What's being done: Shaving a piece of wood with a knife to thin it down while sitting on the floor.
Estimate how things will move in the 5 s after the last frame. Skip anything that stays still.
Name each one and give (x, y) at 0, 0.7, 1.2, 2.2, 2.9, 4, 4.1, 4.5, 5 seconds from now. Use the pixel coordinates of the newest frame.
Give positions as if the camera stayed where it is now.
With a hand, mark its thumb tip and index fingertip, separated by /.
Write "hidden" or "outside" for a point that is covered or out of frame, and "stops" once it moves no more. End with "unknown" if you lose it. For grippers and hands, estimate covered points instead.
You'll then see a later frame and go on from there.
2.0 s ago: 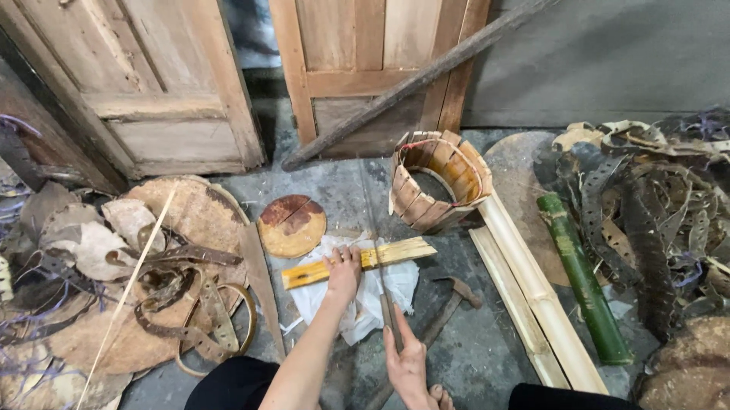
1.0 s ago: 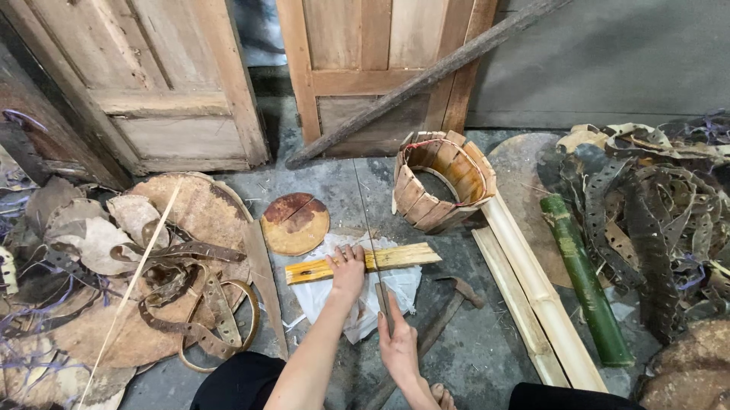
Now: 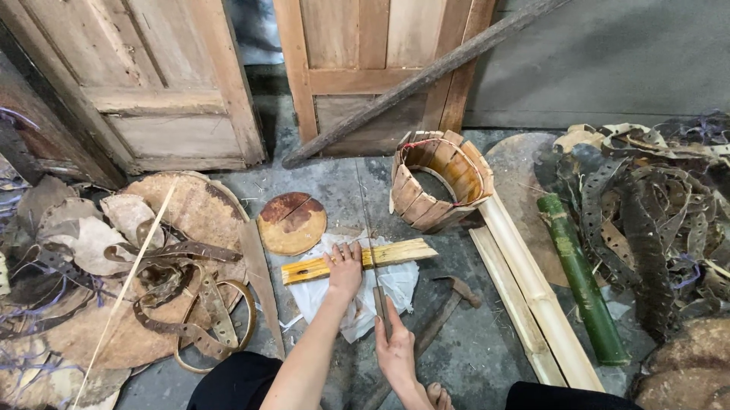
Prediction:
hand saw: (373, 262) (382, 292) (382, 296) (380, 290) (375, 271) (376, 277) stops
right hand: (379, 318)/(388, 295) (389, 354)/(399, 329) (389, 371)/(405, 343) (389, 348)/(397, 321) (382, 333)/(395, 308) (384, 339)/(393, 314) stops

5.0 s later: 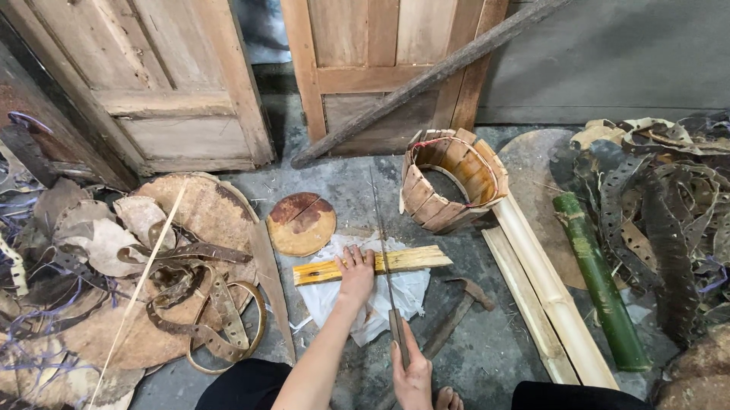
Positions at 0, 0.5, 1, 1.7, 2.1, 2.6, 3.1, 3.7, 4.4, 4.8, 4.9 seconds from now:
yellow wooden slat: (374, 263) (373, 264) (374, 263) (375, 262) (375, 264) (378, 264) (378, 263) (380, 265) (377, 272) (352, 242) (351, 248)
hand saw: (389, 281) (388, 261) (396, 303) (394, 294) (393, 259) (402, 306) (401, 292) (401, 266) (484, 378) outside (469, 394)
left hand: (362, 269)/(369, 250) (363, 268)/(368, 248) (368, 264)/(369, 251) (366, 265)/(368, 246) (364, 269)/(369, 251) (370, 267)/(373, 248) (368, 267)/(373, 247) (368, 269)/(374, 248) (367, 272)/(378, 257) (341, 260)/(335, 246) (340, 268)/(335, 258)
right hand: (395, 343)/(405, 319) (390, 311)/(402, 288) (402, 365)/(411, 338) (402, 355)/(412, 328) (395, 304)/(401, 282) (404, 370)/(416, 344) (402, 353)/(408, 326) (397, 313)/(405, 291) (445, 391)/(456, 362) (434, 388)/(449, 362) (423, 389)/(439, 360)

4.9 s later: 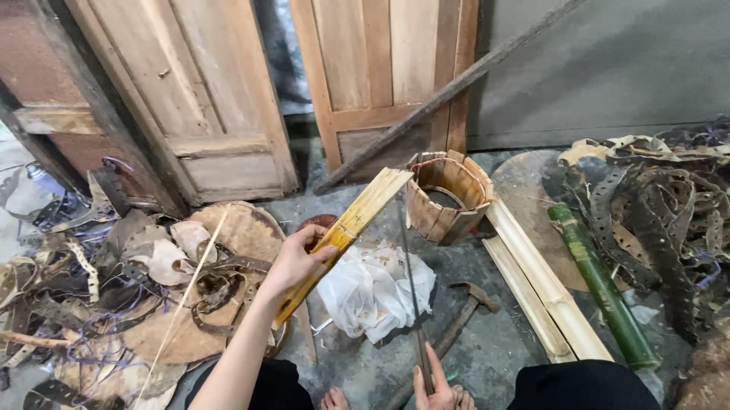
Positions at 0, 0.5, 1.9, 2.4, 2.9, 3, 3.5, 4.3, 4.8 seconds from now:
yellow wooden slat: (344, 233) (369, 213) (341, 244) (353, 253) (352, 256) (370, 260) (399, 294) (391, 292) (379, 278)
hand saw: (415, 307) (389, 311) hidden hidden (382, 316) stops
left hand: (336, 249)/(332, 242) (352, 256)/(347, 246) (334, 232)/(362, 243) (351, 246)/(351, 248) (350, 263)/(341, 270) (363, 273)/(347, 280) (371, 266)/(382, 261) (375, 312)/(384, 272) (369, 302)/(369, 262)
right hand: (415, 368)/(430, 344) (395, 377)/(405, 347) unknown

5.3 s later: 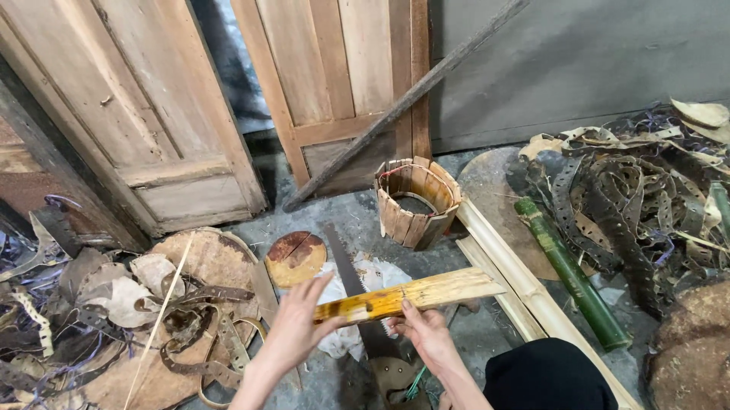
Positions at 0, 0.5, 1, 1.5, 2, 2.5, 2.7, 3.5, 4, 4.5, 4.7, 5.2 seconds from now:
yellow wooden slat: (397, 301) (400, 295) (392, 298) (390, 298) (323, 267) (326, 239) (334, 237) (311, 226) (244, 234) (283, 282) (326, 282) (362, 283)
hand saw: (372, 330) (372, 330) (372, 330) (372, 330) (374, 324) (374, 322) (376, 330) (377, 330) (380, 328) (404, 297) (408, 290) (388, 314)
left hand: (347, 320)/(336, 275) (301, 315)/(306, 299) (303, 304)/(307, 305) (312, 311)/(311, 301) (256, 299)/(256, 292) (241, 283)/(240, 277) (249, 278)/(249, 272) (228, 282)/(234, 274) (175, 306)/(183, 301) (227, 318)/(236, 315) (267, 308)/(274, 308) (306, 297)/(310, 300)
right hand: (403, 305)/(395, 305) (422, 296)/(416, 293) (418, 299)/(410, 296) (413, 306)/(400, 298) (398, 392)/(403, 391) (392, 407)/(402, 394) (394, 409)/(404, 399) outside/(401, 399) (389, 385)/(385, 385) (426, 369)/(429, 361) (432, 361)/(431, 373) (406, 358)/(404, 369)

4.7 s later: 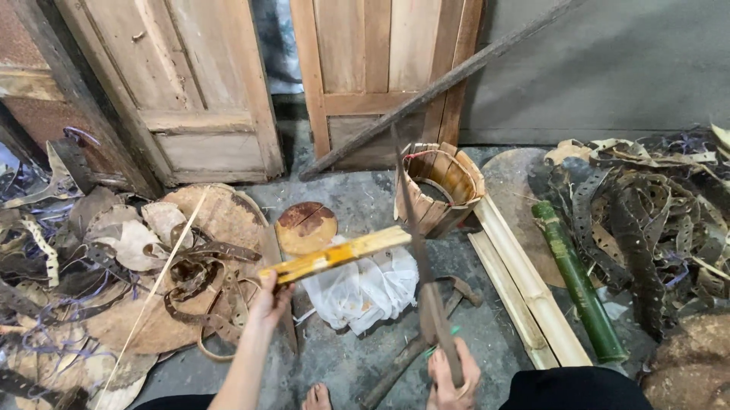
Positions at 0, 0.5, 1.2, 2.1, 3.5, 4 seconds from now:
yellow wooden slat: (336, 255) (370, 261) (368, 258) (371, 263) stops
hand saw: (424, 273) (395, 294) (387, 287) (386, 289) (385, 281) (388, 292)
left hand: (275, 271)/(282, 272) (313, 267)/(316, 271) (325, 267)/(314, 257) (364, 266)/(369, 248) stops
right hand: (438, 345)/(434, 356) (406, 340)/(403, 349) (394, 340)/(396, 354) (388, 343)/(384, 357) (393, 337)/(392, 347) (395, 361)/(411, 384)

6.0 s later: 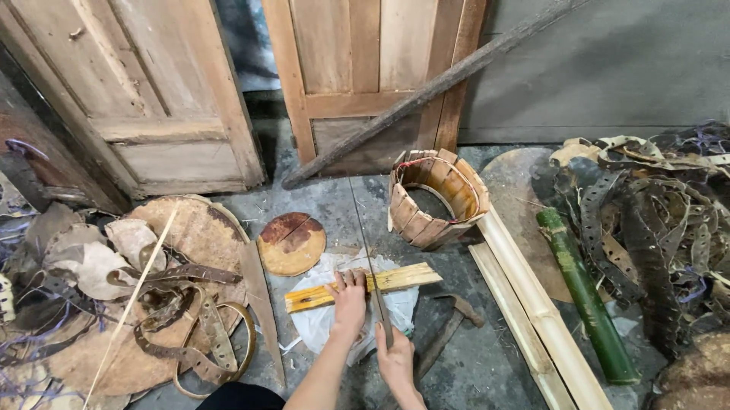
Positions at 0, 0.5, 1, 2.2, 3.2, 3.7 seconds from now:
yellow wooden slat: (365, 286) (365, 285) (352, 292) (344, 289) (357, 302) (354, 294)
hand saw: (375, 285) (398, 316) (417, 344) (381, 319) (377, 331) (377, 331)

